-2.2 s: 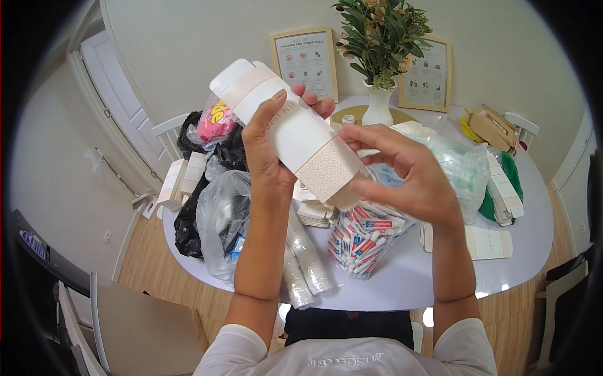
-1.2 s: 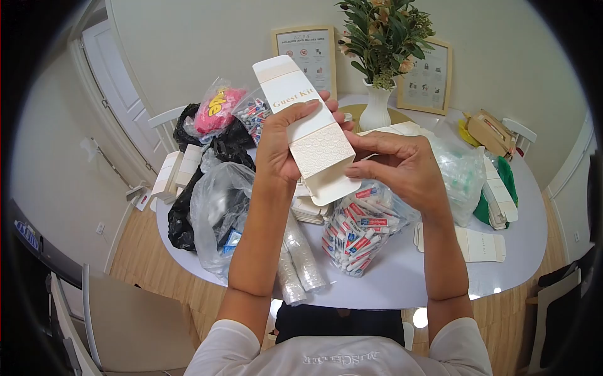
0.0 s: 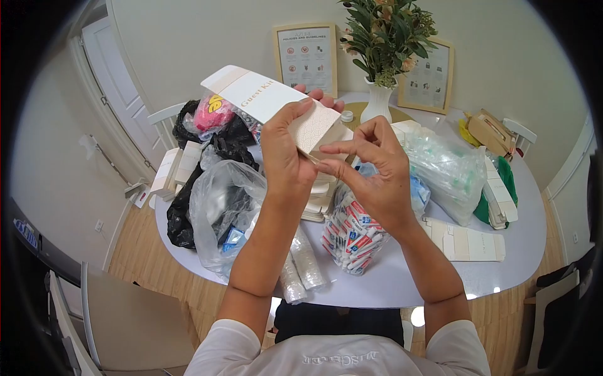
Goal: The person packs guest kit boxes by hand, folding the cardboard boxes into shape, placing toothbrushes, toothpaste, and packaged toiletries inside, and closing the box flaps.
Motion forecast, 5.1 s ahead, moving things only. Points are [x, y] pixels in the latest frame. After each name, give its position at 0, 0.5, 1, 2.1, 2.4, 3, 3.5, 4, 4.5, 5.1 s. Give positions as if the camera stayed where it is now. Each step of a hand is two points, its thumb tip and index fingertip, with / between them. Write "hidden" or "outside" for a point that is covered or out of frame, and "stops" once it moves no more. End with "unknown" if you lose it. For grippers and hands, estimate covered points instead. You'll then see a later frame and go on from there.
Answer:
white Guest Kit cardboard box: [278, 108] [274, 110] [285, 116] [291, 103] [290, 106] [303, 106] [314, 104] [301, 91] [253, 144] [264, 223]
left hand: [306, 101]/[299, 89] [315, 107]/[302, 91] [322, 111]/[307, 95] [321, 106]/[320, 89] [320, 108]/[323, 93] [329, 114]/[340, 96] [336, 113]/[347, 101] [338, 109]/[350, 92] [222, 99]/[265, 95] [250, 201]/[272, 174]
right hand: [329, 164]/[334, 153] [336, 156]/[353, 139] [359, 134]/[360, 124] [347, 150]/[357, 134] [337, 161]/[357, 136] [354, 147]/[370, 125] [322, 174]/[359, 130] [349, 145]/[367, 120] [407, 166]/[402, 163] [394, 176]/[388, 171]

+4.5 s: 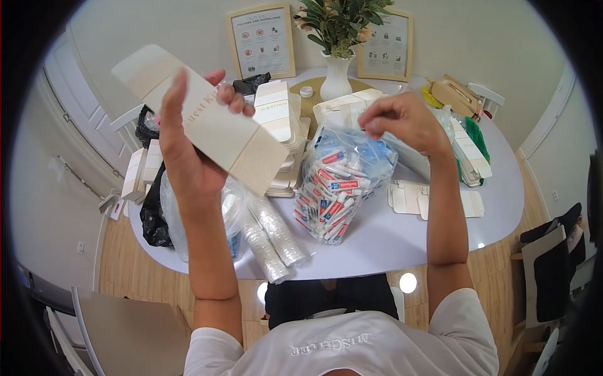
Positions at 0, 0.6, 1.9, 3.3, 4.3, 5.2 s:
white Guest Kit cardboard box: [209, 120] [231, 201] [277, 178] [246, 156] [201, 257] [202, 230]
toothbrush in clear wrapper: hidden hidden [404, 55] [229, 129] [190, 242] hidden
left hand: [174, 80]/[217, 72] [213, 180]/[233, 151] [257, 153]/[295, 146] [252, 172]/[251, 127] [177, 289]/[224, 221] [171, 247]/[220, 189]
right hand: [369, 127]/[363, 125] [357, 140]/[351, 136] [412, 17]/[412, 13] [297, 46]/[285, 49] [204, 216]/[204, 208] [157, 131]/[140, 134]

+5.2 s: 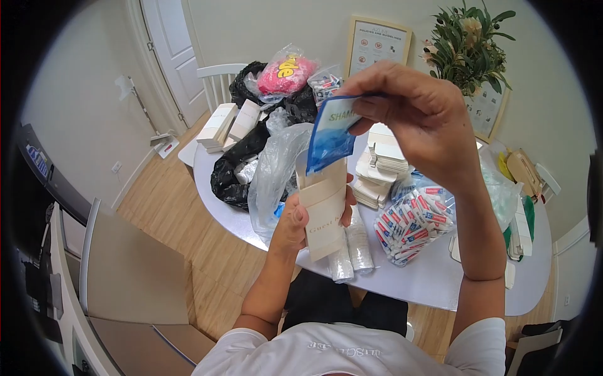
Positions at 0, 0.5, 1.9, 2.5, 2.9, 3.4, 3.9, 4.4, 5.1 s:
white Guest Kit cardboard box: [323, 209] [331, 212] [323, 231] [225, 253] [235, 253] [290, 235] [408, 189] [420, 178] [445, 221]
blue and white shampoo sachet: [334, 132] [338, 141] [311, 202] [216, 249] [235, 260] [280, 207] hidden hidden hidden
small white wrapped soap: hidden hidden hidden hidden [243, 172] [289, 178] hidden hidden hidden
left hand: [293, 212]/[346, 177] [298, 233]/[349, 173] [289, 242]/[349, 201] [201, 281]/[244, 224] [222, 302]/[250, 225] [255, 241]/[318, 205] [386, 159]/[423, 159] [414, 142]/[439, 156] [416, 242]/[445, 205]
right hand: [364, 101]/[350, 93] [369, 120]/[373, 105] [324, 209]/[332, 188] [236, 161]/[241, 160] [246, 172]/[246, 166] [308, 167]/[309, 159] [429, 160]/[422, 146] [474, 143]/[469, 137] [434, 199]/[435, 188]

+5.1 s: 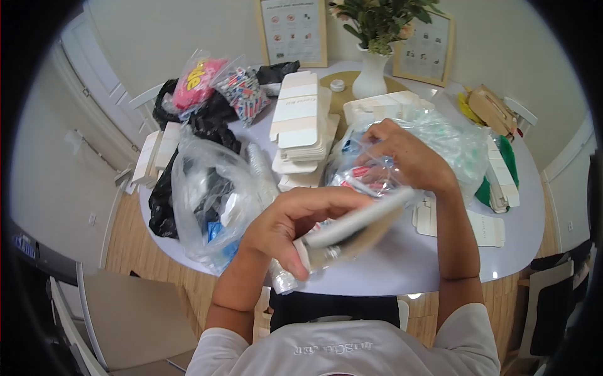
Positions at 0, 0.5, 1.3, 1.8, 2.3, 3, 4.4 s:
white Guest Kit cardboard box: [353, 230] [338, 284] [347, 227] [347, 232] [336, 236] [317, 215] [335, 190]
mini toothpaste tube: hidden hidden [434, 144] [375, 181] hidden hidden hidden
left hand: [294, 280]/[361, 199] [285, 328]/[365, 254] [324, 244]/[379, 210] [339, 225]/[380, 195] [345, 206]/[363, 170] [253, 161]/[354, 158] [350, 206]/[298, 140]
right hand: [367, 179]/[366, 166] [373, 172]/[379, 158] [452, 141]/[448, 92] [391, 171]/[388, 156] [351, 213]/[359, 186] [333, 193]/[343, 152] [372, 155]/[364, 152]

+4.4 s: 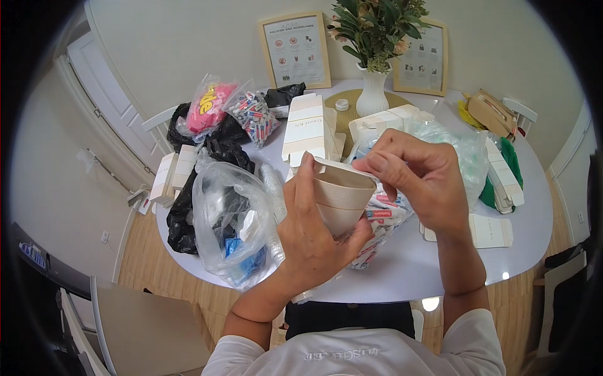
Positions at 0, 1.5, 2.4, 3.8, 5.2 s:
white Guest Kit cardboard box: [341, 199] [353, 206] [357, 210] [337, 177] [347, 244]
left hand: [356, 215]/[307, 158] [364, 220]/[364, 197] [373, 228]/[367, 201] [335, 209]/[312, 141] [362, 252]/[381, 207]
right hand: [369, 167]/[363, 164] [377, 196]/[365, 180] [379, 195]/[367, 186] [367, 157]/[359, 144] [355, 203]/[348, 174]

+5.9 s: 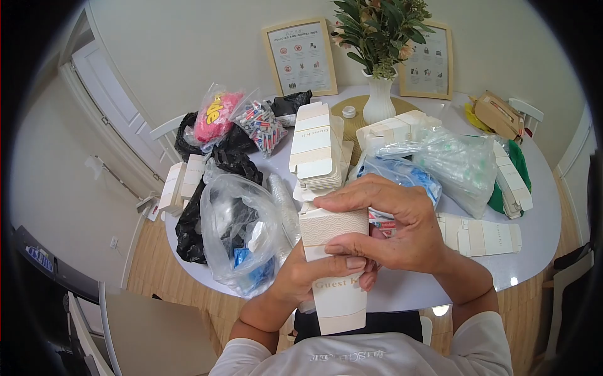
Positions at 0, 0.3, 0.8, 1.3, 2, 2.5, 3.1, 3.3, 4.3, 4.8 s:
white Guest Kit cardboard box: [336, 268] [340, 261] [346, 222] [349, 222] [342, 219] [346, 223] [346, 225] [339, 224] [368, 326] [386, 337]
left hand: [355, 264]/[373, 240] [362, 265]/[383, 232] [371, 231]/[326, 191] [376, 235]/[359, 214] [366, 227]/[342, 199] [366, 231]/[343, 198] [374, 227]/[336, 184] [372, 226]/[326, 183] [345, 270]/[350, 264] [378, 291]/[377, 289]
right hand: [338, 244]/[330, 205] [366, 205]/[357, 197] [370, 196]/[368, 190] [374, 193]/[370, 193] [359, 203]/[360, 195] [364, 214]/[371, 206] [362, 221]/[366, 206] [355, 235]/[358, 213] [376, 290]/[378, 261] [394, 331]/[403, 293]

